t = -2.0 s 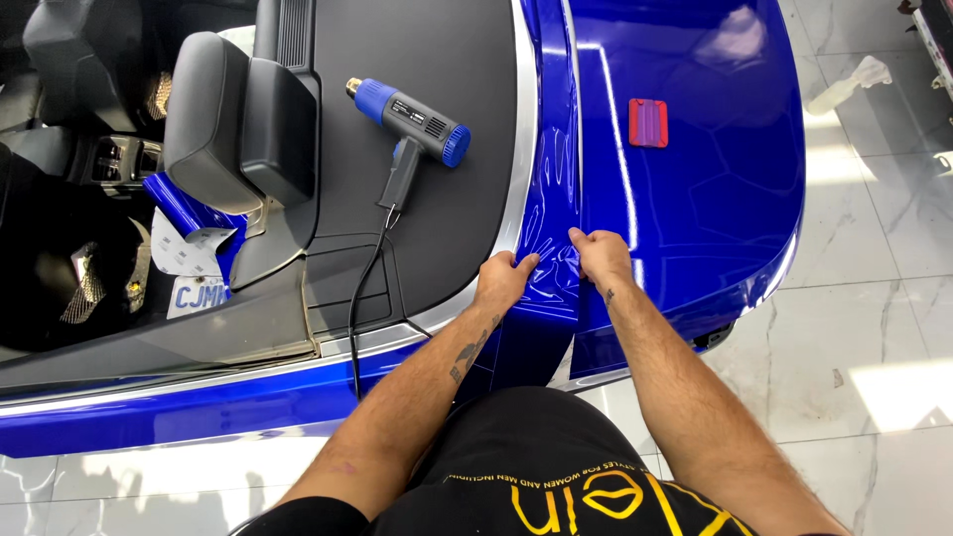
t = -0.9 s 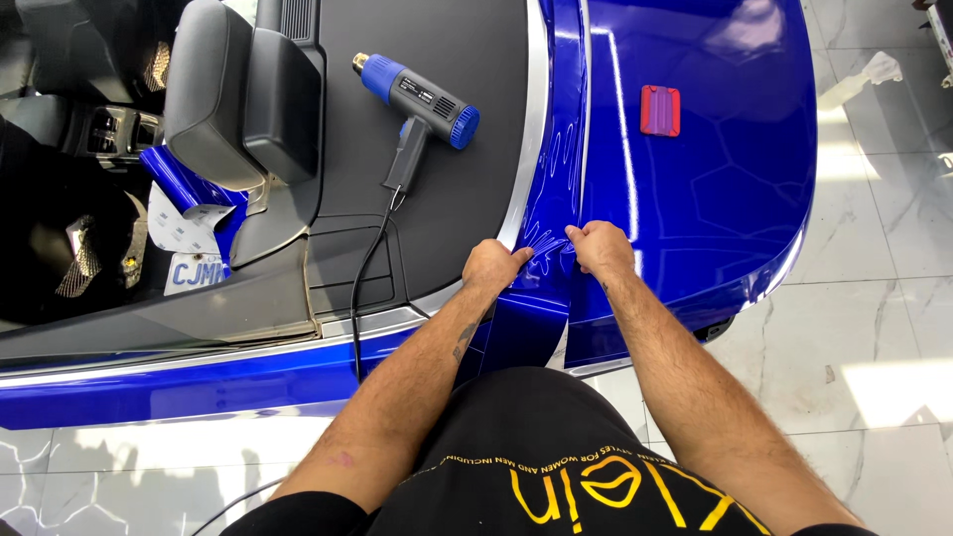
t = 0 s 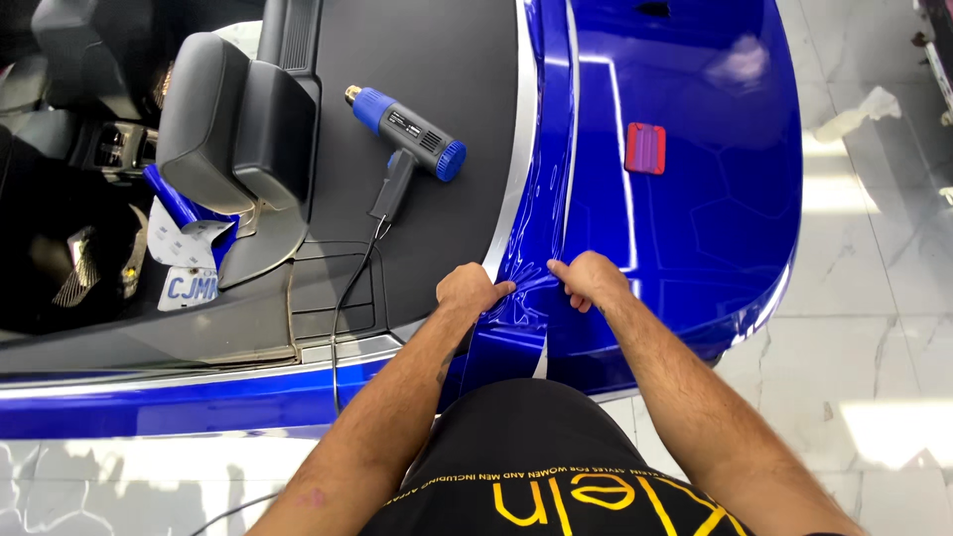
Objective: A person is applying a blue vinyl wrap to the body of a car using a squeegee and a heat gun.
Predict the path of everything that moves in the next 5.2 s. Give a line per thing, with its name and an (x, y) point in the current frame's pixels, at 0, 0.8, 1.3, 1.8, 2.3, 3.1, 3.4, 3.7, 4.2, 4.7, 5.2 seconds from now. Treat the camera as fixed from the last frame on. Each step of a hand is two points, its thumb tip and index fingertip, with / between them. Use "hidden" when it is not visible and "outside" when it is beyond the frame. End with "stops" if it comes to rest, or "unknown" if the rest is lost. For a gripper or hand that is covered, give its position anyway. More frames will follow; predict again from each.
red and purple squeegee: (645, 147) (645, 147) (645, 147) (645, 147) (640, 148) (622, 150) (575, 145) (573, 141) (567, 195) (551, 250) (574, 239)
blue vinyl wrap strip: (542, 226) (547, 212) (549, 213) (548, 210) (542, 203) (534, 229) stops
left hand: (514, 286)/(482, 297) (516, 283)/(524, 271) (516, 297)/(519, 283) (570, 297)/(539, 282) (566, 260)/(543, 259) (488, 262)/(484, 269) (473, 236)/(471, 231) stops
right hand: (552, 263)/(565, 293) (557, 261)/(573, 293) (557, 261)/(574, 294) (555, 261)/(572, 295) (630, 149)/(680, 141) (617, 136)/(616, 136) (570, 131)/(582, 132) (568, 129)/(586, 120) (560, 185)/(584, 176) (545, 241)/(571, 235) (574, 227)/(598, 215)

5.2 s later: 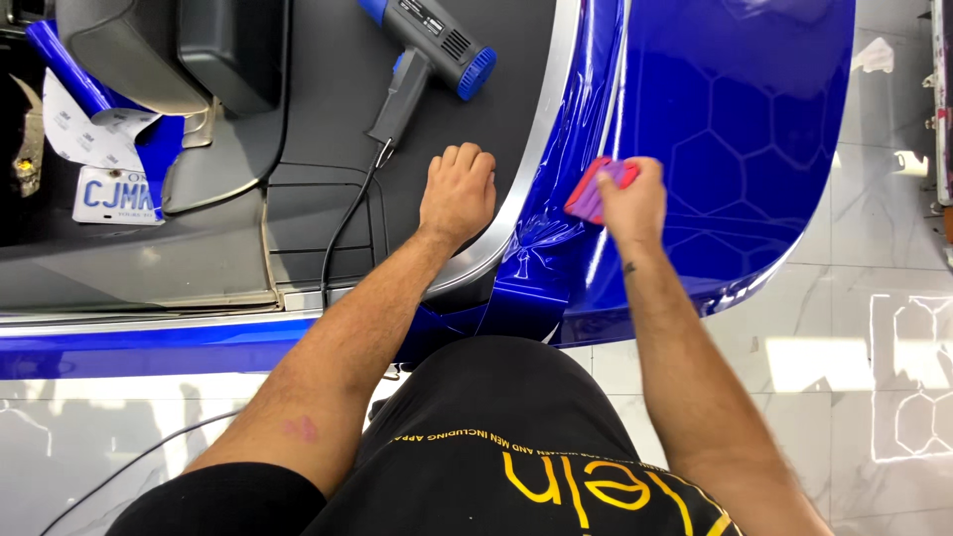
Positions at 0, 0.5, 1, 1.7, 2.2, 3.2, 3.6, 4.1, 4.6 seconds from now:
red and purple squeegee: (600, 191) (572, 173) (587, 110) (593, 83) (571, 160) (583, 144) (614, 90) (605, 64) outside
right hand: (603, 176)/(630, 166) (576, 163)/(600, 151) (592, 98)/(615, 87) (591, 67)/(605, 53) (568, 144)/(588, 132) (574, 143)/(612, 114) (606, 87)/(634, 65) (611, 55)/(627, 36) outside

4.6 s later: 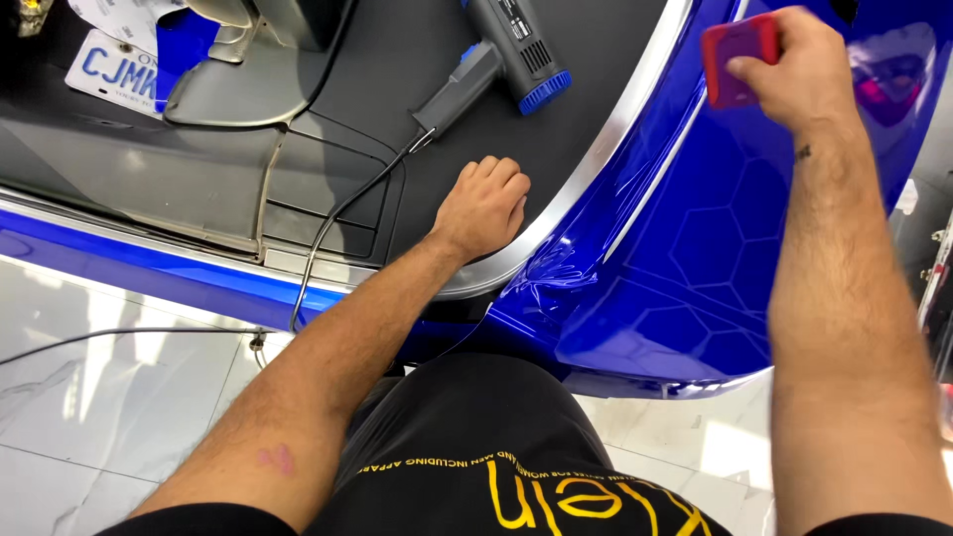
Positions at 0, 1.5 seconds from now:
red and purple squeegee: (742, 61) (642, 142)
right hand: (739, 65)/(752, 35) (648, 145)/(639, 143)

